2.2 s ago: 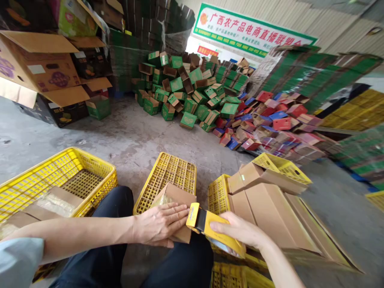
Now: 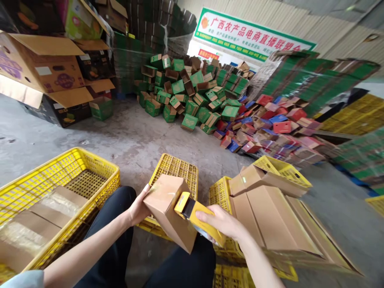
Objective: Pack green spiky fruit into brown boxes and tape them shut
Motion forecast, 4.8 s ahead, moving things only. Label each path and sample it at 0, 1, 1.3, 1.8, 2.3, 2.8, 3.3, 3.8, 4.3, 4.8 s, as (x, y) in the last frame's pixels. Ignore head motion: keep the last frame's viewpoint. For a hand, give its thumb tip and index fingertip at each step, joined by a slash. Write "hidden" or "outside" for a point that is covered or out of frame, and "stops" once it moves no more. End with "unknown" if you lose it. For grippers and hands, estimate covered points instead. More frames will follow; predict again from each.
small brown cardboard box: (171, 210) (162, 208) (161, 208) (161, 207) (163, 207) stops
yellow tape dispenser: (199, 218) (163, 197) (163, 197) (173, 204) (173, 205) (181, 213) (182, 212) (188, 216) (189, 217) (195, 226)
left hand: (147, 185)/(162, 190) (148, 205)/(149, 181) (150, 209)/(150, 183) (151, 213)/(150, 183) (155, 221)/(160, 190) (154, 224)/(160, 193) (163, 230)/(169, 197) (163, 234)/(170, 200) (167, 234)/(173, 200) (169, 238)/(177, 203)
right hand: (195, 214)/(201, 225) (156, 191)/(163, 200) (157, 191)/(162, 200) (169, 198)/(175, 209) (168, 198)/(174, 208) (177, 207)/(184, 217) (178, 206)/(184, 217) (182, 211)/(190, 221) (185, 211)/(191, 223) (190, 218)/(196, 230)

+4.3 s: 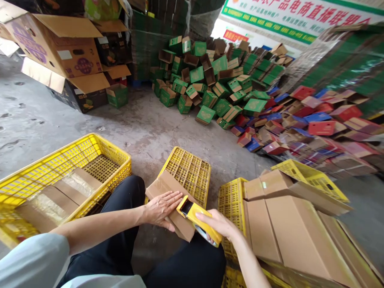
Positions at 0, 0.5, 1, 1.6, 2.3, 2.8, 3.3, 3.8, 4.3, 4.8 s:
small brown cardboard box: (172, 205) (174, 205) (175, 206) (174, 205) (176, 205) (176, 206) (176, 208) (176, 210) (180, 220) (179, 211)
yellow tape dispenser: (200, 220) (205, 230) (214, 240) (216, 244) (225, 256) (233, 269) (217, 253) (237, 265) (227, 245) (209, 218)
left hand: (174, 231)/(184, 199) (177, 236)/(187, 202) (178, 241)/(191, 208) (185, 255)/(201, 219) (188, 263)/(205, 230) (186, 262)/(204, 231) (173, 188)/(170, 181) (164, 177)/(166, 185) (163, 192)/(169, 196) (163, 233)/(183, 213)
right hand: (195, 213)/(201, 225) (201, 221)/(206, 234) (209, 231)/(212, 244) (214, 237)/(217, 249) (223, 250)/(226, 260) (229, 261)/(233, 276) (208, 241)/(215, 258) (227, 255)/(240, 275) (216, 238)/(231, 254) (203, 213)/(214, 228)

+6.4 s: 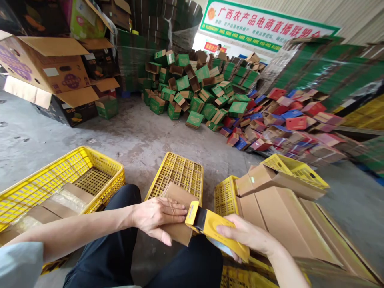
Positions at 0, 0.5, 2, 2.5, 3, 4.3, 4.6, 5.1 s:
small brown cardboard box: (178, 213) (176, 215) (183, 222) (187, 223) (187, 219) (168, 214) (169, 220) (167, 218)
yellow tape dispenser: (216, 230) (216, 232) (242, 261) (243, 256) (246, 258) (200, 231) (184, 221) (174, 211)
left hand: (170, 247)/(188, 217) (171, 252)/(189, 221) (180, 267)/(197, 230) (188, 283)/(207, 235) (187, 267)/(207, 229) (151, 182)/(163, 193) (150, 189)/(160, 194) (151, 211)/(160, 191)
right hand: (214, 226)/(217, 235) (214, 227)/(219, 234) (236, 255)/(239, 259) (239, 255)/(243, 260) (248, 258)/(245, 266) (191, 226)/(200, 240) (176, 216)/(185, 228) (166, 204)/(175, 216)

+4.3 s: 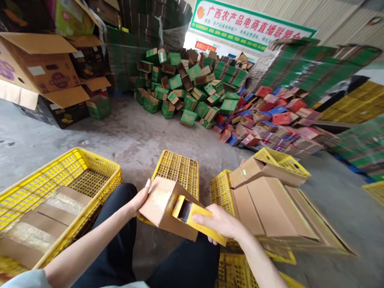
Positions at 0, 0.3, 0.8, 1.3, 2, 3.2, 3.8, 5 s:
yellow tape dispenser: (199, 219) (184, 213) (174, 204) (176, 202) (183, 209) (206, 225) (204, 227) (213, 238)
left hand: (151, 179)/(162, 189) (149, 186)/(159, 191) (152, 206)/(159, 187) (155, 216)/(162, 187) (163, 227)/(170, 194) (172, 232)/(180, 201) (181, 243)/(190, 208) (185, 237)/(196, 215)
right hand: (191, 216)/(200, 228) (177, 209)/(185, 219) (166, 199)/(175, 209) (170, 197)/(179, 209) (177, 202)/(184, 213) (197, 216)/(205, 230) (199, 218)/(208, 233) (206, 226)/(213, 242)

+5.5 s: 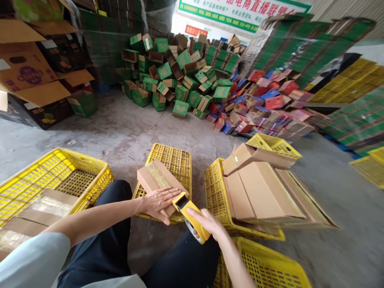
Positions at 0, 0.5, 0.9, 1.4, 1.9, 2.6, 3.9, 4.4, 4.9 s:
small brown cardboard box: (162, 187) (163, 188) (164, 188) (165, 188) (166, 189) (174, 200) (167, 205) (170, 202) (171, 201)
yellow tape dispenser: (192, 217) (196, 227) (199, 232) (195, 231) (195, 231) (207, 228) (186, 204) (187, 203) (189, 200)
left hand: (170, 222)/(182, 195) (170, 220)/(181, 196) (170, 226)/(183, 201) (173, 231)/(185, 201) (160, 175)/(155, 164) (154, 171)/(157, 180) (150, 234)/(165, 203) (150, 223)/(162, 199) (153, 222)/(166, 199)
right hand: (187, 206)/(192, 220) (192, 216)/(195, 230) (195, 221)/(197, 235) (191, 220)/(193, 233) (192, 218)/(196, 232) (202, 220)/(207, 233) (175, 200)/(191, 210) (177, 199)/(193, 210) (179, 196)/(194, 206)

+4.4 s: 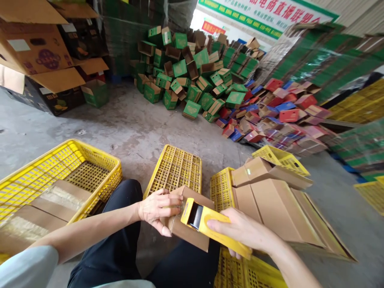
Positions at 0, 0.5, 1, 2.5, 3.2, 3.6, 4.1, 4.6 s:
small brown cardboard box: (190, 218) (191, 217) (191, 220) (196, 217) (196, 219) (197, 222) (198, 229) (202, 233)
yellow tape dispenser: (214, 227) (216, 224) (217, 230) hidden (236, 249) (251, 271) (240, 266) (249, 278)
left hand: (168, 238)/(181, 213) (172, 238)/(185, 214) (173, 246)/(186, 218) (185, 246)/(203, 217) (193, 265)/(212, 225) (194, 269)/(210, 229) (198, 282)/(219, 241) (200, 284)/(217, 241)

